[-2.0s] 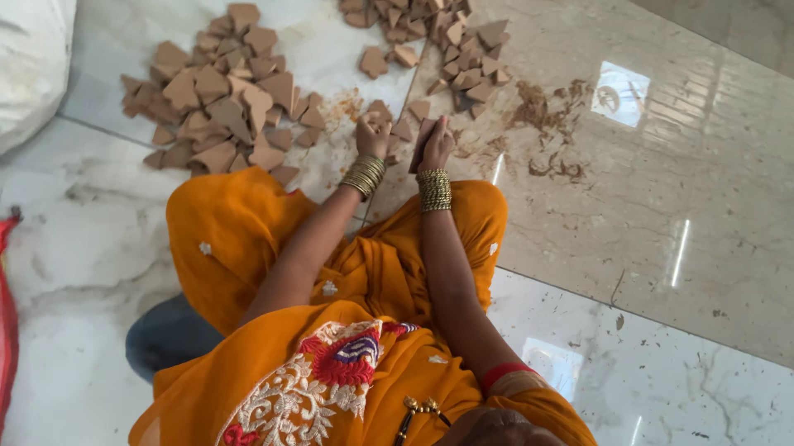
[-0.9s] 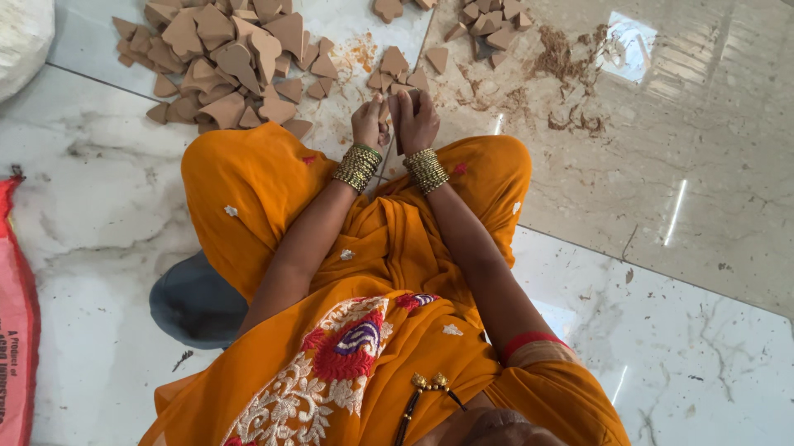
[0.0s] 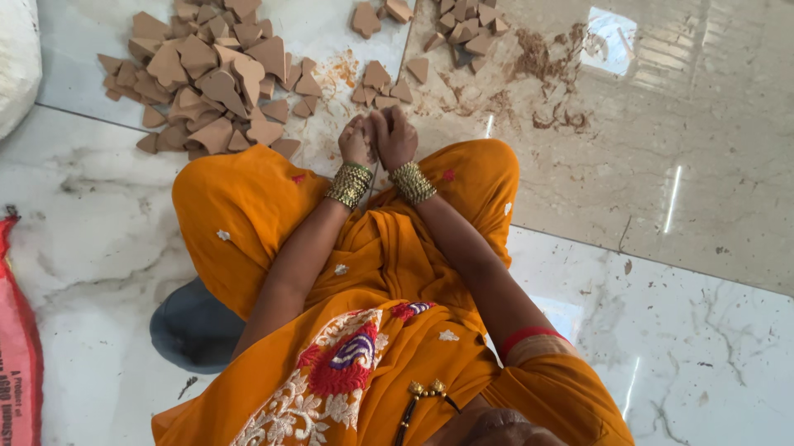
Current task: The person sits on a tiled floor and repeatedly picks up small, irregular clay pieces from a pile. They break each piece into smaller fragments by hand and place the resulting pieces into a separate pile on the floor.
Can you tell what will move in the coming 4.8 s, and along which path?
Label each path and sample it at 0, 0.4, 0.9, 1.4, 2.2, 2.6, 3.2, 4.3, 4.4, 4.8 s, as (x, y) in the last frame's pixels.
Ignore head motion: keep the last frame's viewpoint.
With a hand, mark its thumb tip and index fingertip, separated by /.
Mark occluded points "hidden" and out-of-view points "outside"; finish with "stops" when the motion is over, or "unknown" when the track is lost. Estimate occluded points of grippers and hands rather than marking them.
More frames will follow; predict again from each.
dark brown sandpaper piece: (376, 134) (380, 132) (399, 122) (386, 134) (380, 144) (381, 145) (402, 125) (384, 136) (378, 136) (383, 140)
small tan clay piece: (370, 135) (369, 133) (376, 125) (374, 130) (369, 124) (368, 125) (388, 115) (364, 119) stops
left hand: (360, 110)/(366, 103) (359, 108)/(366, 102) (367, 100)/(376, 101) (372, 101)/(380, 92) (365, 93)/(382, 80) (367, 96)/(383, 83) (390, 100)/(397, 101) (356, 90)/(364, 72) (361, 90)/(366, 72) (366, 96)/(362, 74)
right hand: (377, 103)/(387, 107) (376, 106)/(388, 104) (401, 87)/(408, 98) (378, 103)/(388, 113) (377, 105)/(376, 121) (381, 107)/(384, 118) (406, 81)/(406, 100) (388, 100)/(384, 117) (382, 104)/(382, 115) (383, 107)/(382, 114)

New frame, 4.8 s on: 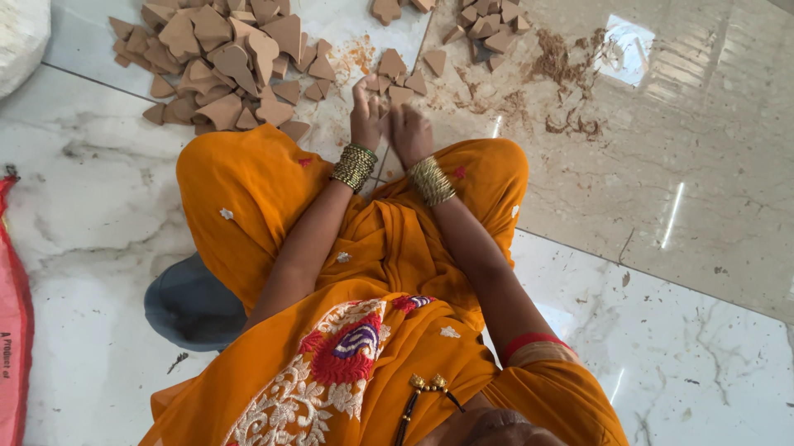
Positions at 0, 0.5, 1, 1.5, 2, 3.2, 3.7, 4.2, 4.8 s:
dark brown sandpaper piece: (392, 131) (396, 127) (395, 131) (421, 124) (450, 113) (422, 107) (403, 114) (401, 123) (401, 122)
small tan clay piece: (378, 108) (386, 105) (384, 107) (404, 115) (404, 115) (404, 115) hidden hidden hidden
small triangular tan clay piece: hidden hidden hidden (372, 84) (372, 84) (383, 84) (385, 101) stops
left hand: (379, 85)/(377, 62) (390, 95)/(386, 69) (385, 93)/(381, 69) (293, 67)/(309, 55) (376, 88)/(364, 65) (398, 90)/(392, 56) (382, 109)/(389, 85) stops
right hand: (395, 98)/(394, 104) (399, 93)/(398, 109) (395, 97)/(395, 112) (429, 81)/(423, 105) (473, 71)/(458, 88) (427, 81)/(425, 83) (406, 77)/(397, 85) (401, 87)/(399, 98) (397, 90)/(393, 98)

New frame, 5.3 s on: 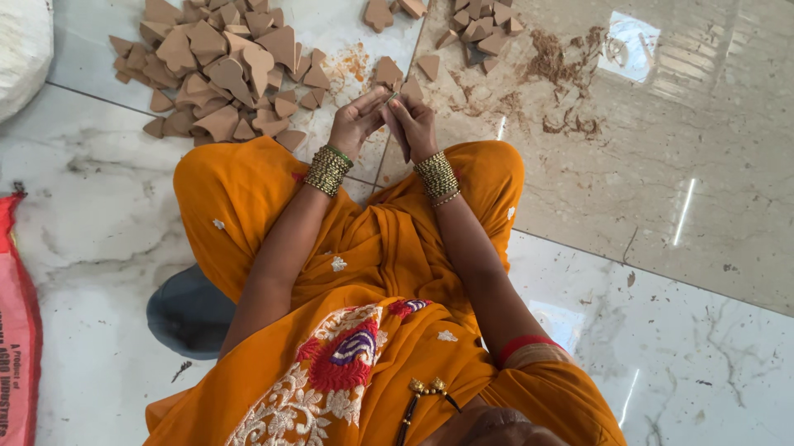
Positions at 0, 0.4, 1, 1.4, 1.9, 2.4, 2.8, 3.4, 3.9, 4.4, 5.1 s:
small triangular tan clay piece: (383, 105) (387, 109) (387, 107) (385, 109) (392, 110) (390, 106) (397, 111) (400, 125) (389, 116) (392, 118) (385, 116)
left hand: (381, 108)/(385, 87) (382, 111)/(387, 97) (387, 115)/(390, 92) (392, 112)/(388, 108) (387, 108)/(393, 96) (386, 110)/(390, 103) (391, 115)/(396, 108) (409, 135)/(410, 124) (386, 108)/(391, 100) (387, 109)/(394, 101) (380, 108)/(386, 100)
right hand: (395, 98)/(388, 102) (400, 94)/(395, 99) (405, 89)/(402, 96) (401, 93)/(396, 102) (405, 93)/(401, 98) (404, 93)/(405, 97) (407, 91)/(409, 96) (416, 85)/(418, 91) (410, 85)/(410, 93) (405, 97)/(408, 101) (400, 100)/(406, 103)

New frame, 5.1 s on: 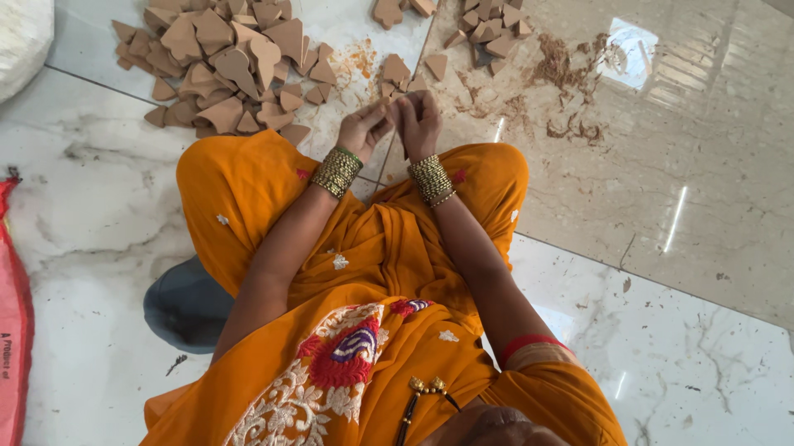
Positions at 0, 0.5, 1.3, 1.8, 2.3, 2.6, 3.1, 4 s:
dark brown sandpaper piece: (401, 128) (407, 122) (453, 111) (426, 114) (427, 111) (416, 115) (399, 123) (386, 133)
spade-shaped tan clay piece: (396, 69) (396, 69) (396, 69) (395, 74) (383, 57) (362, 63) (374, 107) (375, 109)
left hand: (384, 105)/(391, 97) (391, 112)/(397, 106) (374, 76)/(380, 60) (399, 88)/(397, 50) (387, 69)/(383, 44) (353, 70)/(355, 59) (367, 88)/(377, 103) (375, 87)/(379, 101)
right hand: (405, 98)/(410, 101) (411, 90)/(415, 94) (476, 79)/(469, 84) (437, 80)/(433, 89) (434, 74)/(427, 88) (418, 79)/(411, 92) (404, 88)/(403, 100) (392, 104)/(397, 107)

